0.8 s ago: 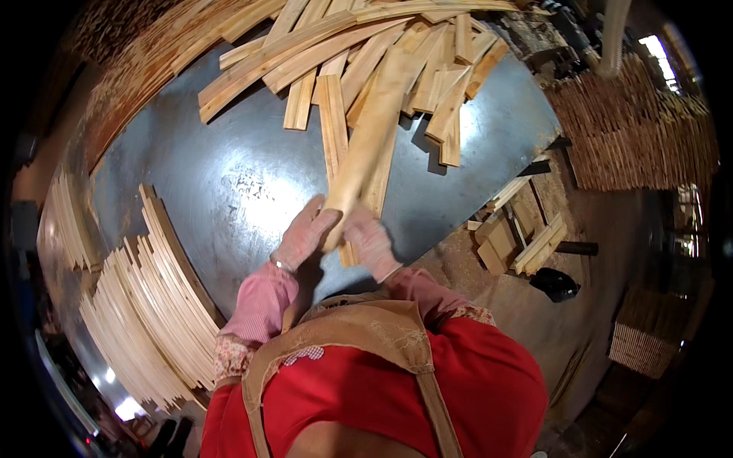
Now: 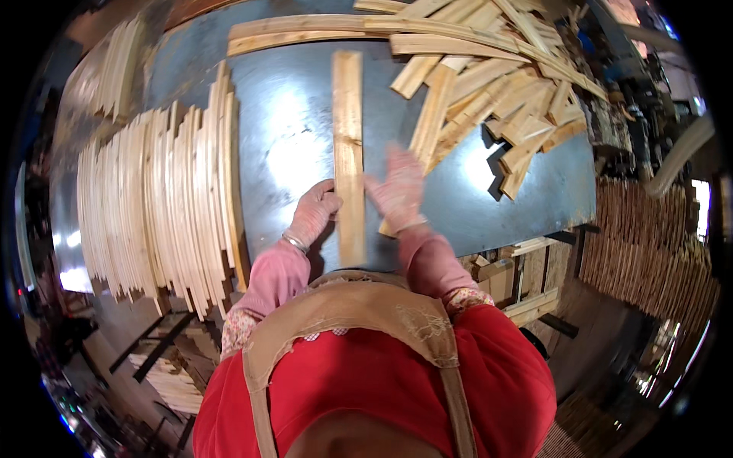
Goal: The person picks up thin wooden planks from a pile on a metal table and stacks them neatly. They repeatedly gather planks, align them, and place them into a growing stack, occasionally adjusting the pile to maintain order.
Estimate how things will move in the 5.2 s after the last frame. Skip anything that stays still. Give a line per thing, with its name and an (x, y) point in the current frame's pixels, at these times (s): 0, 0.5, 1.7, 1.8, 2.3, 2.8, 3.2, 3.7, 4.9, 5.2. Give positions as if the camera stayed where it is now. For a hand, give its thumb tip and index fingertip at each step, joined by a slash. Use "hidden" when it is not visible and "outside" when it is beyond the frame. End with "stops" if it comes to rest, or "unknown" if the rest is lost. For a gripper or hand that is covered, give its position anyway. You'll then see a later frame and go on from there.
pale wooden plank: (424, 137) (331, 160) (337, 85) (334, 111) (364, 118) (320, 134) (316, 149) (306, 189) stops
small bunch of wooden planks: (348, 158) (323, 174) (298, 93) (296, 124) (272, 142) (319, 152) (293, 169) (295, 191) stops
long wide wooden plank: (458, 45) (458, 45) (458, 45) (458, 45) (458, 45) (458, 45) (458, 45) (398, 27) (229, 195) (186, 225)
pair of wooden planks: (315, 29) (315, 29) (315, 29) (315, 29) (315, 29) (315, 29) (315, 29) (315, 29) (264, 178) (282, 156)
left hand: (341, 203)/(334, 186) (314, 204)/(309, 195) (263, 221)/(241, 201) (264, 217)/(243, 197) (313, 209)/(299, 187) (270, 197)/(265, 197) (274, 208)/(260, 197) (275, 227)/(255, 202) (234, 192)/(230, 166) (170, 216)/(158, 193)
right hand: (370, 180)/(389, 151) (330, 199)/(350, 168) (327, 105)/(330, 79) (322, 143)/(329, 116) (246, 50)/(247, 78) (313, 167)/(321, 131) (312, 215)/(314, 199) (392, 37)/(389, 13) (266, 193)/(259, 195) (284, 166)/(279, 163)

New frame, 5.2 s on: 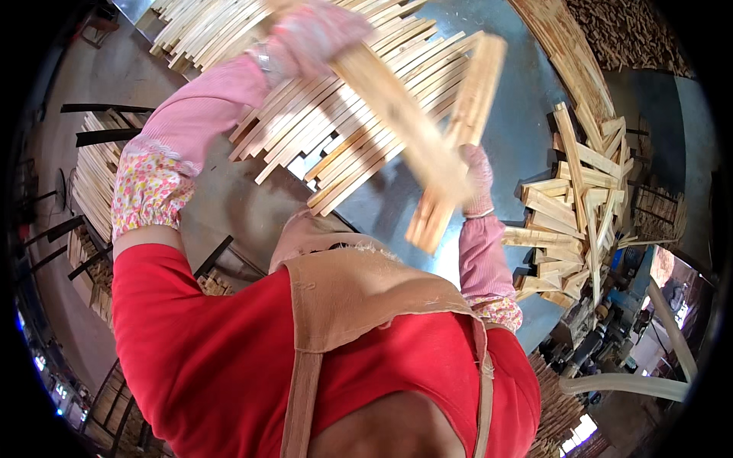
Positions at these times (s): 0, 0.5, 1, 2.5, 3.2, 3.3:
long wide wooden plank: (372, 89) (237, 48) (258, 28) stops
pair of wooden planks: (460, 137) (401, 148) (404, 141) (412, 127) (387, 134) (387, 134)
left hand: (339, 56)/(359, 30) (282, 39)/(259, 12) (373, 150)/(369, 118) (357, 174)/(357, 146) (229, 31)/(227, 20) (228, 32)/(225, 19)
right hand: (460, 147)/(450, 136) (411, 141)/(429, 131) (455, 60)/(466, 52) (475, 63)/(474, 64) (412, 160)/(417, 152) (420, 165)/(428, 154)

